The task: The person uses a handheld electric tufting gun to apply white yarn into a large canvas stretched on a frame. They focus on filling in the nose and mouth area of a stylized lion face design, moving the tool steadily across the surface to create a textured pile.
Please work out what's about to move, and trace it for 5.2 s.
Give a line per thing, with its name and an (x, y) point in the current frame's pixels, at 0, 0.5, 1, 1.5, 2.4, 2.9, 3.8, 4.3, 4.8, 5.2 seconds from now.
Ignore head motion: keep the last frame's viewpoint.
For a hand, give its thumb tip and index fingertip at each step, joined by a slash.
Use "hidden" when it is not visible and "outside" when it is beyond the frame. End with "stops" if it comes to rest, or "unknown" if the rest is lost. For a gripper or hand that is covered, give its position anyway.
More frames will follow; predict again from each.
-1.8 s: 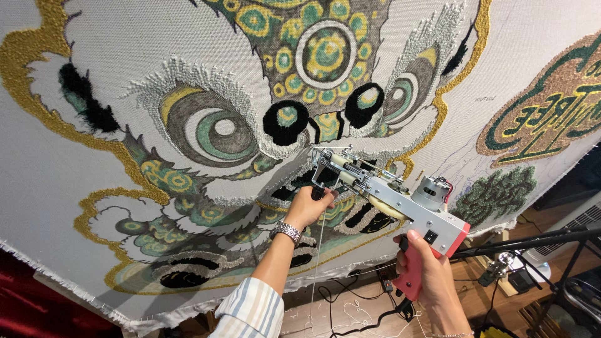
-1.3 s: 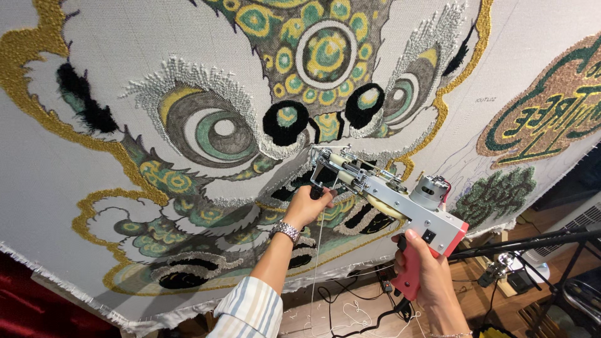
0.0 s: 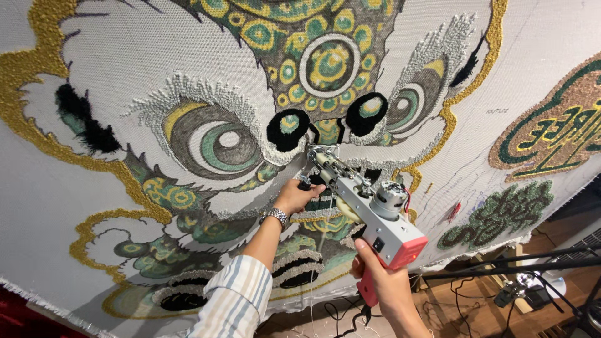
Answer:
white and pink electric tufting gun: (370, 211) (365, 211) (363, 211) (361, 210) (361, 204) (358, 199) (355, 196) (355, 196) (357, 193) (361, 195)
left hand: (324, 187)/(317, 193) (318, 184)/(304, 196) (318, 181)/(303, 195) (319, 180)/(304, 192) (320, 174)/(308, 186) (317, 170)/(298, 178) (317, 166)/(303, 177) (303, 169)/(298, 168) (318, 160)/(306, 182) (312, 164)/(310, 176)
right hand: (360, 243)/(362, 250) (354, 241)/(358, 256) (352, 242)/(356, 262) (350, 244)/(351, 257) (354, 242)/(362, 235) (354, 237)/(367, 220) (358, 239)/(365, 230) (361, 240)/(367, 231) (367, 240)/(374, 226) (369, 239)/(379, 229)

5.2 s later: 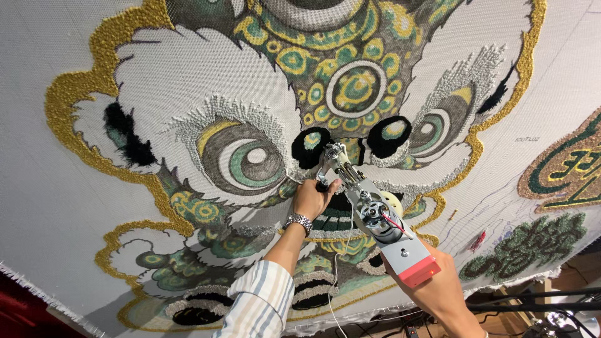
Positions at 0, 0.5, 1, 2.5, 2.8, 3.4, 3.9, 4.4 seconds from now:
white and pink electric tufting gun: (377, 216) (415, 221) (453, 231) (431, 239) (426, 237) (387, 229) stops
left hand: (329, 184)/(327, 195) (360, 202)/(361, 197) (370, 224)/(373, 227) (353, 241)/(346, 241) (355, 236)/(346, 237) (324, 210)/(310, 206) (318, 204)/(309, 200) (319, 202)/(313, 200)
right hand: (386, 260)/(396, 251) (425, 265)/(435, 255) (473, 281)/(461, 260) (440, 280)/(429, 272) (431, 274)/(421, 268) (380, 265)/(381, 272) (374, 264)/(376, 273) (376, 261)/(379, 271)

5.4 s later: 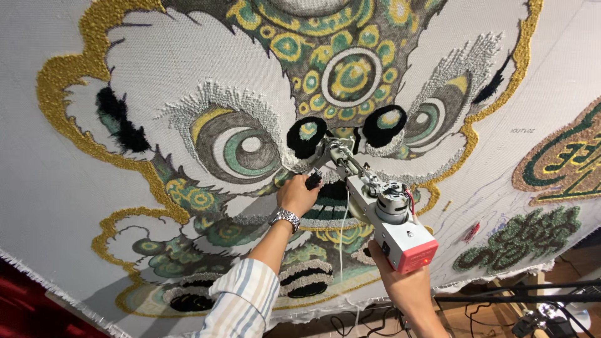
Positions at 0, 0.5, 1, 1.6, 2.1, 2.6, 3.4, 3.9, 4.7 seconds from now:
white and pink electric tufting gun: (382, 209) (377, 202) (377, 199) (377, 198) (379, 197) (381, 198) (451, 216) (452, 234) (434, 234)
left hand: (320, 185)/(314, 187) (324, 180)/(317, 187) (325, 177)/(317, 185) (321, 178)/(316, 189) (322, 178)/(316, 185) (326, 176)/(319, 183) (381, 208)/(386, 210) (380, 223)/(381, 230) (359, 228)/(360, 235)
right hand: (373, 247)/(385, 236) (376, 245)/(384, 233) (378, 244)/(388, 236) (382, 243)/(390, 239) (384, 242)/(391, 235) (384, 241)/(389, 231) (473, 266)/(455, 248) (473, 284)/(451, 269) (443, 274)/(426, 267)

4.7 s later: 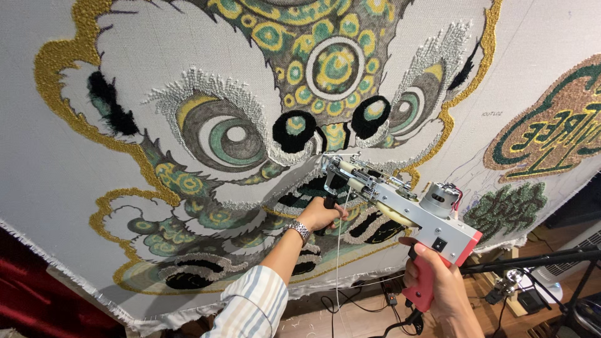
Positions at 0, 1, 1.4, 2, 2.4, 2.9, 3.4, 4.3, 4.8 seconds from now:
white and pink electric tufting gun: (412, 211) (401, 203) (404, 201) (414, 212) (411, 212) (405, 205) (378, 198) (363, 197) (364, 195)
left hand: (343, 210)/(345, 216) (343, 200)/(342, 204) (344, 202)/(341, 207) (349, 210)/(350, 213) (345, 209)/(347, 213) (341, 203)/(343, 208) (333, 184)/(330, 188) (318, 176)/(308, 183) (320, 172)/(310, 177)
right hand: (418, 247)/(404, 242) (406, 234)/(393, 233) (407, 233)/(395, 230) (425, 247)/(405, 243) (422, 247)/(403, 241) (411, 239)/(394, 237) (365, 234)/(364, 234) (349, 231)/(351, 239) (349, 229)/(351, 237)

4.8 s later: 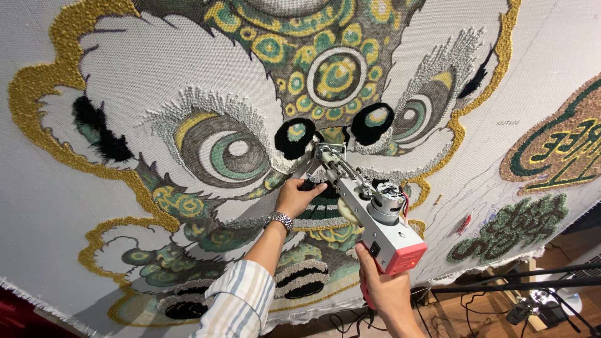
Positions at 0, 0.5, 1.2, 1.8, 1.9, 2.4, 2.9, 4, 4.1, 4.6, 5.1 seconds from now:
white and pink electric tufting gun: (372, 211) (374, 210) (370, 200) (372, 200) (373, 197) (367, 197) (378, 184) (367, 192) (365, 192) (368, 192) (395, 197)
left hand: (326, 187)/(314, 192) (328, 183)/(316, 195) (332, 181)/(317, 195) (333, 177)/(328, 185) (333, 178)/(326, 186) (330, 176)/(324, 184) (322, 173)/(310, 179) (319, 174)/(301, 176) (319, 173)/(295, 167) (319, 173)/(294, 165) (341, 198)/(344, 178)
right hand: (359, 249)/(360, 257) (362, 248)/(367, 242) (370, 246)/(378, 233) (378, 245)/(388, 245) (380, 245)/(390, 242) (382, 245)/(392, 235) (381, 230)/(387, 213) (374, 240)/(386, 232) (373, 240)/(386, 233) (374, 240)/(385, 235) (407, 245)/(414, 231)

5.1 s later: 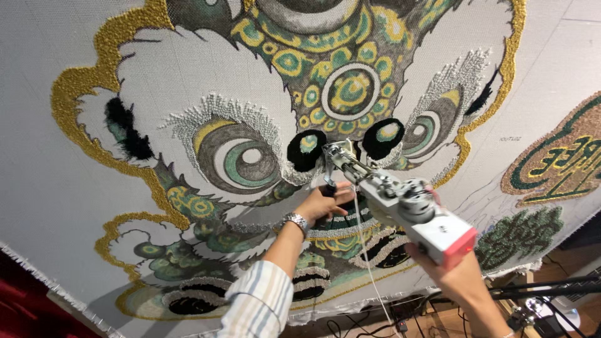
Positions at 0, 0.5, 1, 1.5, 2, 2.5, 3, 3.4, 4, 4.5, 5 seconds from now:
white and pink electric tufting gun: (399, 205) (456, 221) (442, 240) (429, 241) (424, 234) (419, 228) (388, 218) (377, 219) (380, 215) stops
left hand: (348, 205)/(350, 186) (387, 217)/(392, 222) (376, 235)/(379, 237) (360, 231)/(363, 234) (356, 229)/(358, 232) (353, 223)/(354, 229) (334, 210)/(323, 216) (323, 198)/(316, 204) (323, 193)/(316, 205) (326, 191)/(319, 201) (327, 188)/(319, 197)
right hand: (410, 251)/(417, 237) (483, 277)/(465, 251) (462, 291)/(444, 274) (439, 283)/(427, 273) (433, 272)/(418, 264) (427, 265)/(412, 259) (382, 256)/(385, 266) (370, 255)/(372, 266) (370, 253)/(373, 263) (374, 252)/(375, 258) (373, 250)/(380, 244)

